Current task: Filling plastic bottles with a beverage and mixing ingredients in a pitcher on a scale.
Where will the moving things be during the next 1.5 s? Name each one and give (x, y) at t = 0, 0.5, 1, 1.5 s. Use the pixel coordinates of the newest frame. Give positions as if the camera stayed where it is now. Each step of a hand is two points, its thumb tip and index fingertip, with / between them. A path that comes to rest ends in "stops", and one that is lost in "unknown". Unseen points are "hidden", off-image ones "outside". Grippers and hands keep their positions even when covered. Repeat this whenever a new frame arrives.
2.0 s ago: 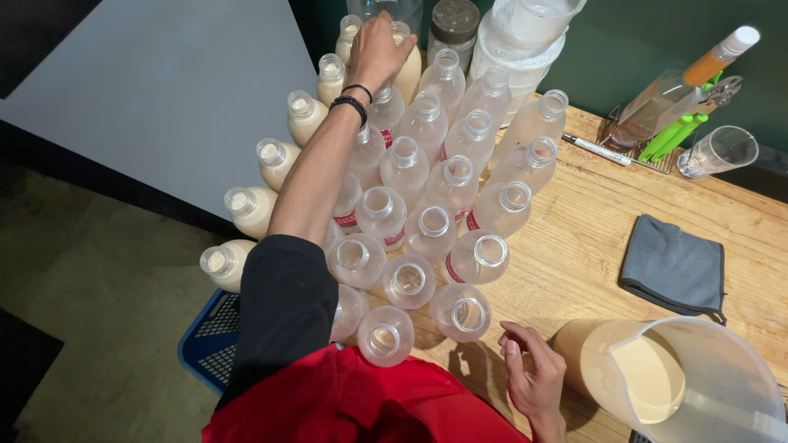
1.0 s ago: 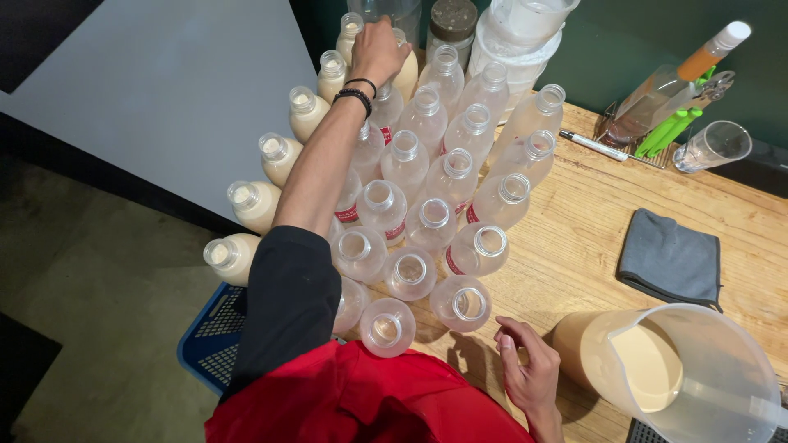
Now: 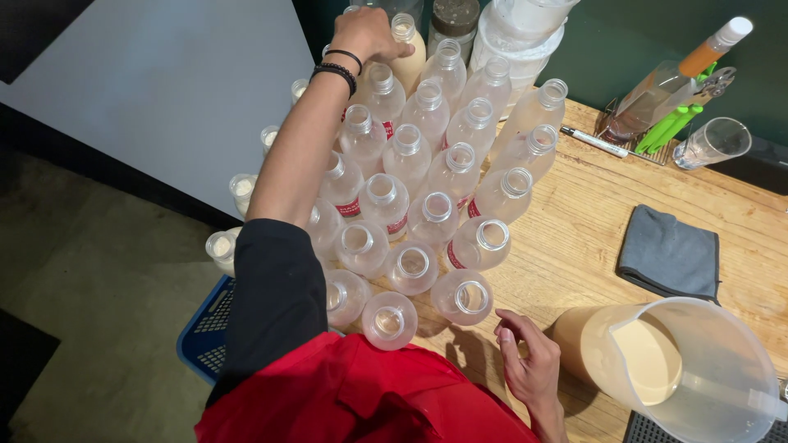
clear plastic bottle with red label: (384, 100) (390, 70) (462, 207) (583, 434)
left hand: (416, 51)/(378, 49) (401, 46)/(380, 17) unknown
right hand: (505, 329)/(499, 314) (509, 345)/(500, 329) (558, 399)/(544, 375) outside

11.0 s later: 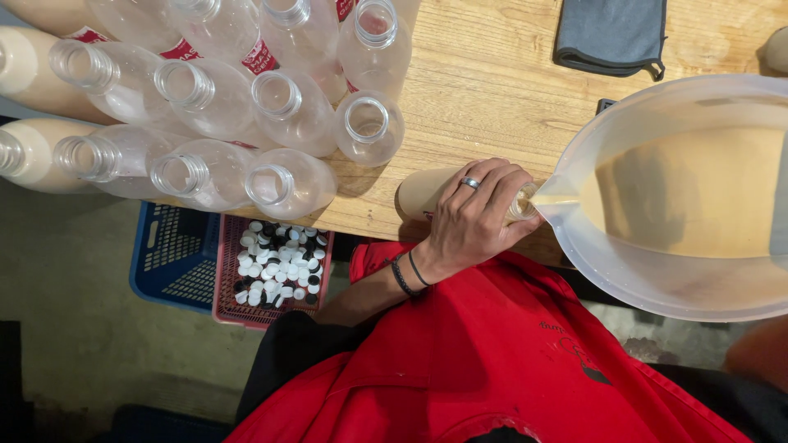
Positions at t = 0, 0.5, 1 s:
clear plastic bottle with red label: (446, 197) (447, 199) (462, 212)
left hand: (548, 215)/(527, 180) (550, 215)/(528, 181) (514, 215)/(483, 180)

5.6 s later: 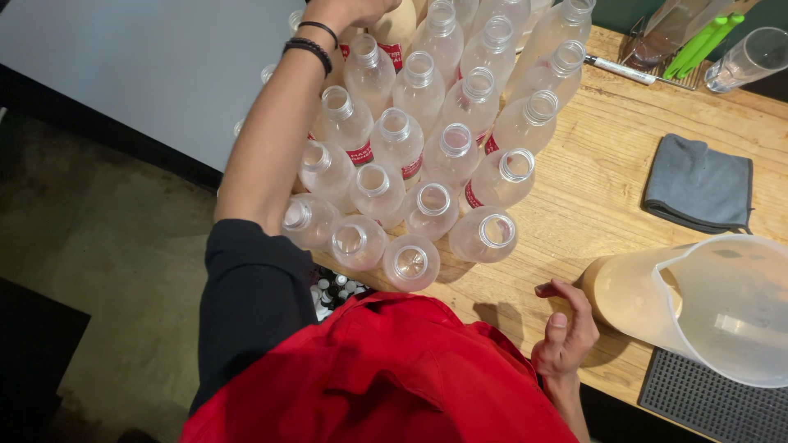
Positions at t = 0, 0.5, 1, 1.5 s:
clear plastic bottle with red label: (369, 74) (377, 71) (647, 318) (627, 342)
right hand: (562, 312)/(555, 281) (556, 312)/(546, 284) (612, 350)/(599, 323) outside

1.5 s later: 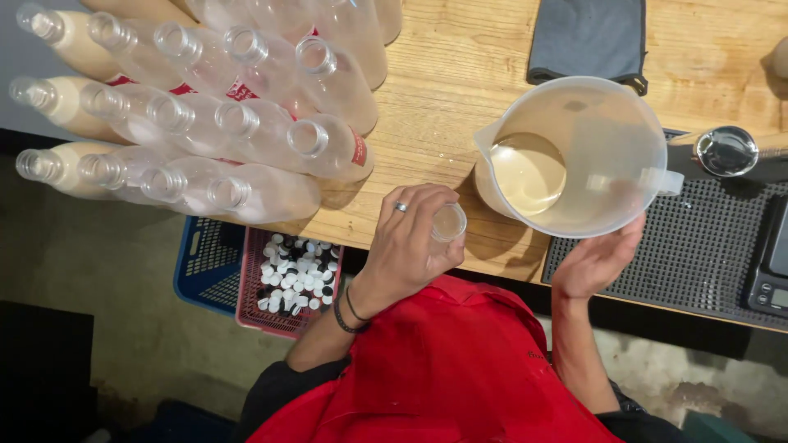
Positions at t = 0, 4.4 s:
clear plastic bottle with red label: (440, 226) (408, 195)
left hand: (463, 234)/(454, 199) (492, 208)/(476, 171)

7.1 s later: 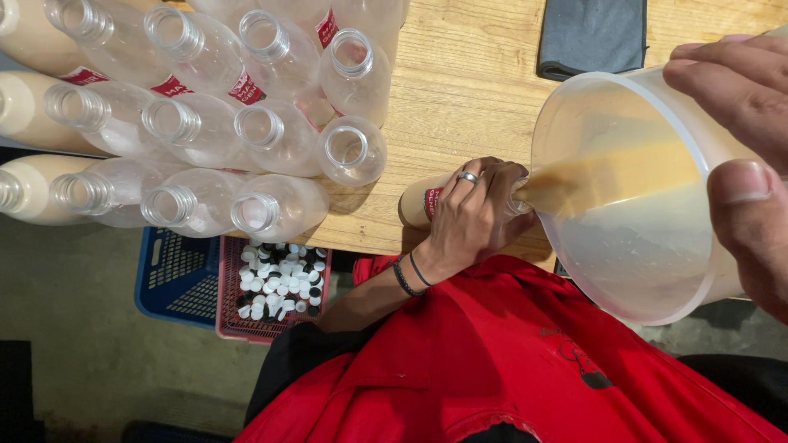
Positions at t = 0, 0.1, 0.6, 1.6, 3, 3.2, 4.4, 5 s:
clear plastic bottle with red label: (443, 201) (443, 201) (436, 202) hidden (445, 217) (445, 218) hidden hidden
large translucent plastic pitcher: (653, 197) (652, 195) (645, 174) (533, 220) (586, 189) (571, 193) (575, 196) (563, 187)
left hand: (544, 208)/(519, 175) (541, 208)/(517, 174) (532, 201)/(503, 167) (431, 195)/(419, 177) (475, 226)/(440, 207) (475, 225)/(445, 208) unknown
right hand: (731, 174)/(672, 69) (717, 174)/(665, 71) (583, 295)/(539, 154) (426, 364)/(365, 302) (726, 173)/(652, 133) (692, 203)/(637, 150) (693, 221)/(646, 163) (677, 209)/(630, 155)

